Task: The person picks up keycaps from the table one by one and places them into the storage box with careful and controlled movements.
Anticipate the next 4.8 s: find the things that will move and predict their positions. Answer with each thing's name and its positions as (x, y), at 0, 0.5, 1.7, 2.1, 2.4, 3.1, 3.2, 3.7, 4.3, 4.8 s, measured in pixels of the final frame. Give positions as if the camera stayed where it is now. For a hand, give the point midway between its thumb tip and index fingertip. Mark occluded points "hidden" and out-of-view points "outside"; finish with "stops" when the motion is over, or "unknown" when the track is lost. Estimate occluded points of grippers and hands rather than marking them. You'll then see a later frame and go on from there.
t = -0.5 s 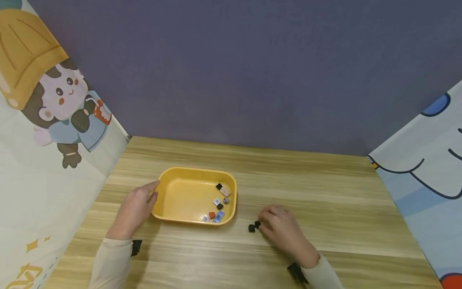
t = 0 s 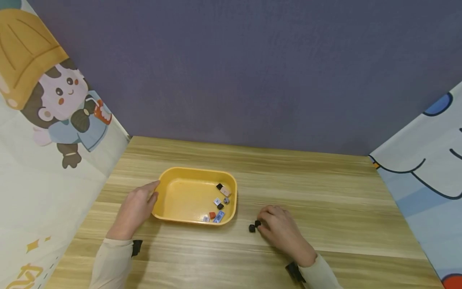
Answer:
black keycap: (258, 223) (256, 216) (221, 208) stops
black keycap: (252, 228) (252, 228) (252, 228) (252, 228) (252, 228) (251, 228) (252, 228) (252, 228) (252, 220) (245, 204)
right hand: (260, 227) (259, 219) (232, 201) (242, 206) (250, 215) (254, 231) (254, 231) (255, 232) (255, 223) (247, 208)

